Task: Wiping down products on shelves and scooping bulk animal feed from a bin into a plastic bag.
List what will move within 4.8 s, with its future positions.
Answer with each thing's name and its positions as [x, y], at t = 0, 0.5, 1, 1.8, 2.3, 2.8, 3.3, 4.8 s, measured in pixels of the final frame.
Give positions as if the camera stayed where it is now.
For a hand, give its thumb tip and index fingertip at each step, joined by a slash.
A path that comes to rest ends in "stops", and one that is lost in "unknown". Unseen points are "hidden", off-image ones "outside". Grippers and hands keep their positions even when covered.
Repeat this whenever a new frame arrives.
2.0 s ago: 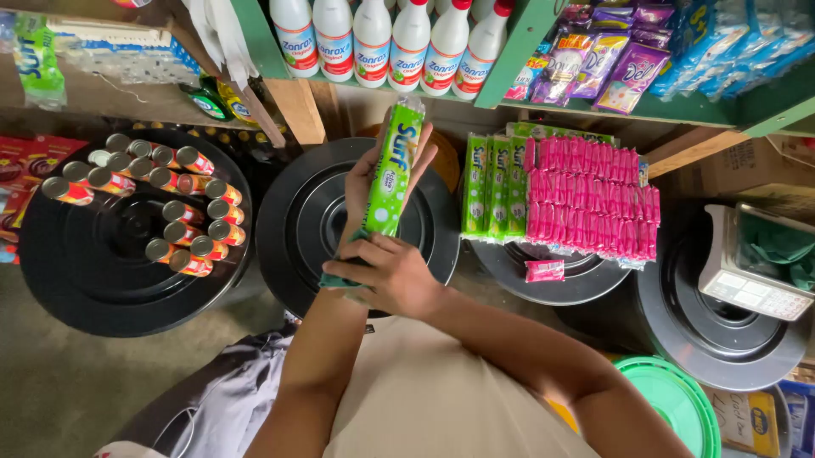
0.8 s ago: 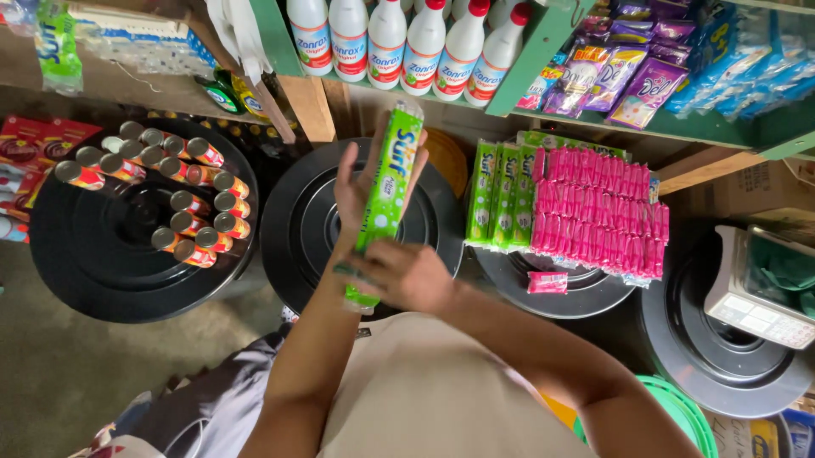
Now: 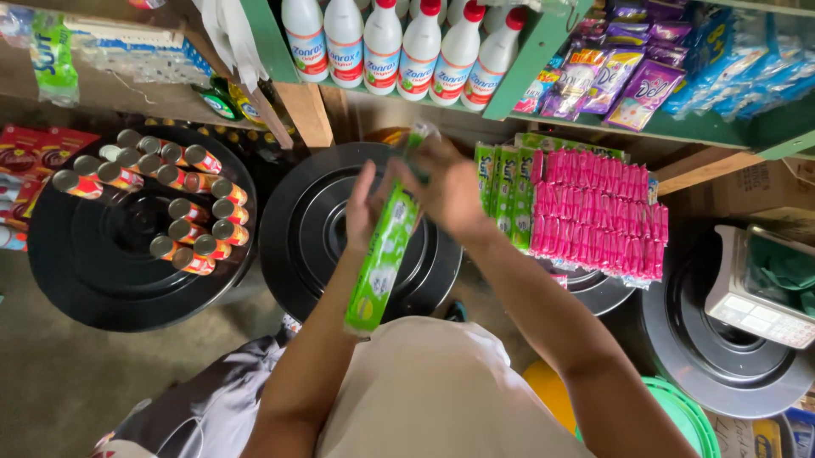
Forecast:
green Surf detergent bar wrapper: [391, 235] [391, 232] [387, 220] [398, 222] [398, 213] [397, 221] [394, 247] [382, 232]
dark green cloth: [413, 168] [462, 185] [418, 229] [407, 196] [377, 254] [382, 245] [472, 181] [435, 304]
left hand: [364, 178]/[393, 174] [396, 190]/[396, 147] [391, 188]/[390, 146] [393, 169]/[419, 146] [388, 167]/[422, 144] [368, 173]/[414, 151] [384, 201]/[409, 168] [366, 221]/[350, 200]
right hand: [395, 167]/[405, 154] [476, 156]/[460, 159] [422, 200]/[419, 218] [395, 205]/[397, 185] [369, 258]/[368, 237] [371, 252]/[376, 233] [469, 152]/[473, 155] [414, 279]/[420, 285]

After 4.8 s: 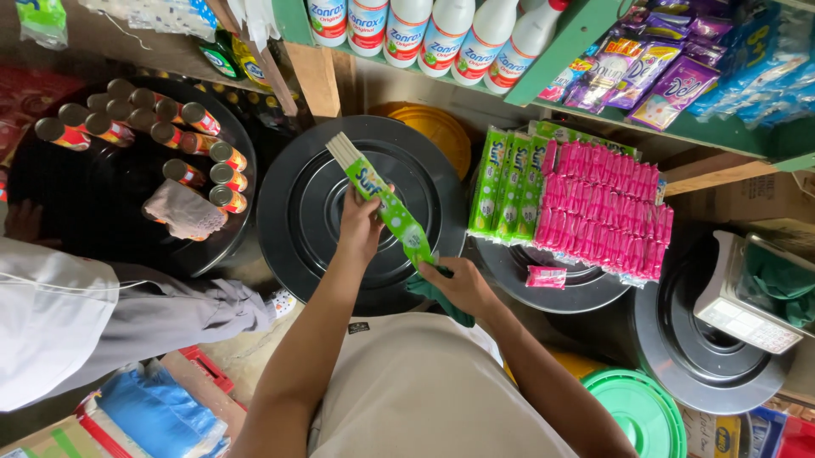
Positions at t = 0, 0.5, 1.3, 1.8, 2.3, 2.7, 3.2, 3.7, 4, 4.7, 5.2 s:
green Surf detergent bar wrapper: [392, 214] [358, 185] [382, 201] [363, 277] [311, 318] [288, 337] [276, 366] [286, 332] [291, 299] [312, 255] [376, 238]
long white ridged detergent bar: [374, 188] [323, 124] [366, 94] [373, 204] [343, 163] [333, 143] [342, 91] [357, 87] [382, 119] [463, 61] [514, 67]
dark green cloth: [439, 295] [441, 292] [459, 226] [440, 159] [401, 122] [400, 90] [413, 49] [432, 51] [457, 86] [560, 64] [623, 78]
left hand: [376, 199]/[360, 174] [348, 175]/[304, 126] [377, 185]/[344, 100] [369, 267]/[366, 193] [311, 309]/[303, 249] [287, 333]/[284, 279] [275, 365]/[274, 311] [301, 329]/[287, 280] [310, 306]/[296, 259] [334, 268]/[319, 222] [402, 261]/[395, 217]
right hand: [421, 268]/[426, 274] [423, 268]/[426, 270] [468, 197]/[457, 189] [405, 122]/[407, 132] [370, 72]/[364, 68] [371, 31]/[367, 25] outside outside [444, 20]/[428, 27] outside [729, 13]/outside

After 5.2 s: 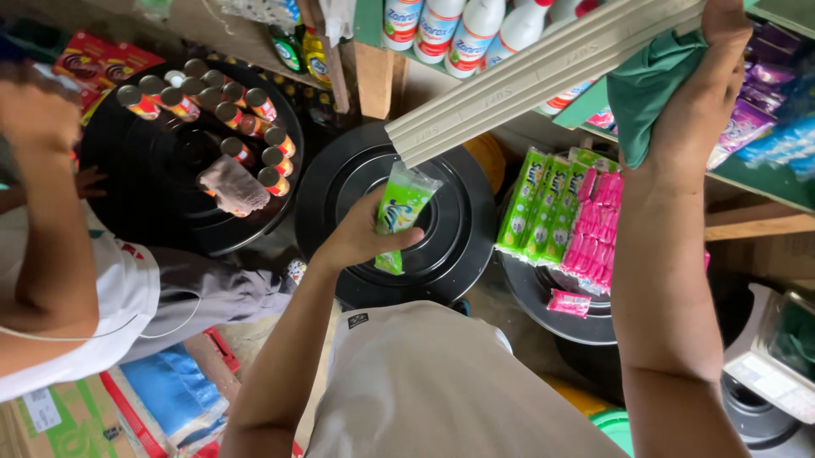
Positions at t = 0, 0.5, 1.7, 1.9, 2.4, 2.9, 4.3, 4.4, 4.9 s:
green Surf detergent bar wrapper: [400, 214] [433, 211] [488, 225] [492, 220] [494, 228] [489, 223] stops
long white ridged detergent bar: [548, 70] [612, 102] [680, 158] [672, 161] [701, 160] [685, 159] [674, 160] stops
dark green cloth: [647, 89] [714, 132] [779, 203] [775, 202] [780, 207] [776, 202] [768, 201] [761, 202] [761, 201]
left hand: [421, 237]/[420, 198] [446, 241]/[452, 207] [495, 214]/[509, 210] [496, 205]/[513, 190] [501, 213]/[521, 195] [497, 213]/[507, 206] stops
right hand: [748, 34]/outside outside/[792, 52] outside outside outside outside outside outside outside

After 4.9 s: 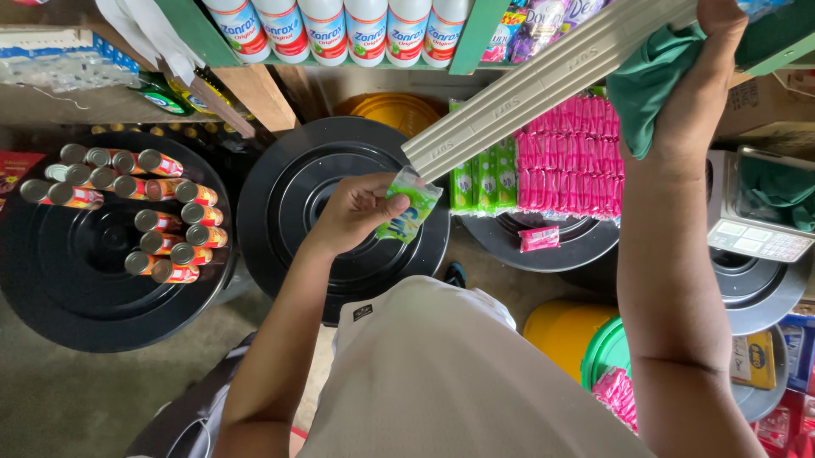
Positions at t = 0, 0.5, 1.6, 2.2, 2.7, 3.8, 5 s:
green Surf detergent bar wrapper: [409, 209] [407, 210] [400, 213] [392, 210] [389, 208] [396, 208] [403, 204]
long white ridged detergent bar: [550, 79] [544, 78] [528, 78] [522, 81] [520, 89] [577, 131] [603, 145]
dark green cloth: [647, 84] [633, 85] [618, 81] [612, 84] [609, 89] [522, 199] [548, 210]
left hand: [405, 203]/[419, 186] [404, 208]/[419, 189] [404, 199]/[421, 183] [403, 182]/[418, 187] [395, 179]/[408, 180] [411, 183]/[416, 168] [423, 197]/[425, 174]
right hand: [738, 20]/outside [720, 34]/outside [697, 22]/outside [682, 15]/[630, 11] [678, 29]/[629, 39] [528, 146]/[526, 135] [542, 171]/[548, 165]

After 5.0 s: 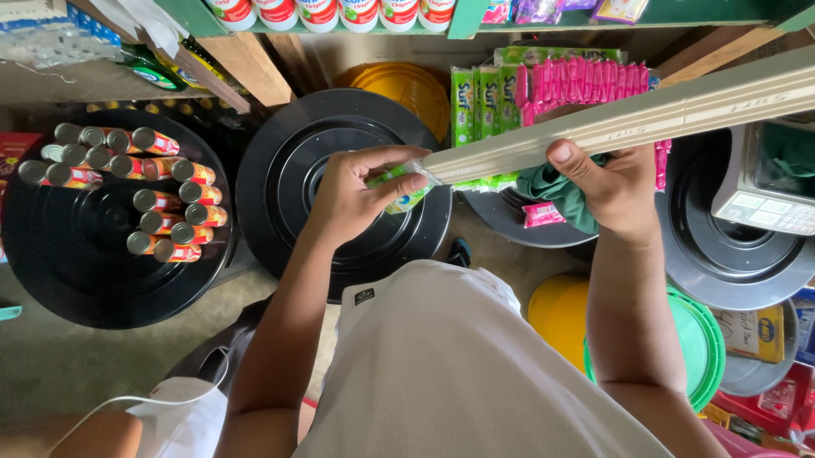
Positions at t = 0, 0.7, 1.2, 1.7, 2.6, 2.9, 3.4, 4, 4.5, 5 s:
green Surf detergent bar wrapper: [404, 188] [398, 182] [402, 193] [398, 184] [392, 181] [395, 182] [405, 185] [393, 192] [398, 202] [437, 226]
long white ridged detergent bar: [620, 122] [621, 128] [613, 122] [600, 120] [584, 118] [583, 117] [590, 118] [566, 133] [554, 118] [460, 74]
dark green cloth: [558, 193] [547, 195] [543, 192] [534, 190] [527, 187] [533, 190] [538, 193] [517, 201] [512, 195] [491, 181]
left hand: [424, 182]/[427, 155] [427, 177]/[429, 156] [429, 181]/[430, 157] [429, 192]/[428, 160] [423, 189]/[422, 162] [423, 196]/[425, 164] [433, 203]/[430, 170] [433, 206]/[420, 178] [432, 220]/[426, 175] [423, 184]/[435, 159]
right hand: [552, 151]/[559, 144] [537, 158]/[537, 137] [533, 152]/[539, 140] [523, 150]/[525, 134] [517, 146]/[516, 130] [520, 145]/[520, 134] [532, 147]/[528, 135] [511, 155]/[506, 141] [492, 153]/[489, 141] [475, 151]/[467, 118]

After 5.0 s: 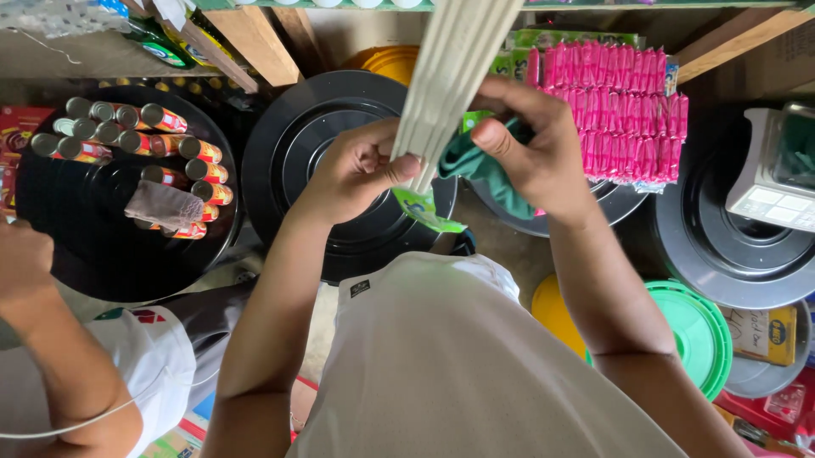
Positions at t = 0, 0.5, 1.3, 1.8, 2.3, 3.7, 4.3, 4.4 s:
green Surf detergent bar wrapper: [427, 207] [424, 171] [429, 156] [438, 155] [421, 168] [431, 159] [426, 162] [423, 162]
long white ridged detergent bar: [458, 51] [350, 39] [354, 35] [358, 28] [344, 30] [333, 42] stops
dark green cloth: [484, 163] [470, 188] [464, 187] [457, 173] [461, 167] [472, 164] [461, 174] [458, 172]
left hand: [416, 164]/[431, 141] [381, 121]/[391, 82] [383, 105]/[389, 58] [385, 104]/[392, 59] [387, 115]/[385, 72] [390, 121]/[379, 76] stops
right hand: [468, 131]/[462, 96] [432, 182]/[443, 163] [422, 176]/[424, 155] [418, 152]/[429, 128] [432, 144]/[437, 131] [437, 150]/[454, 95] [414, 150]/[424, 146] [413, 151]/[422, 145]

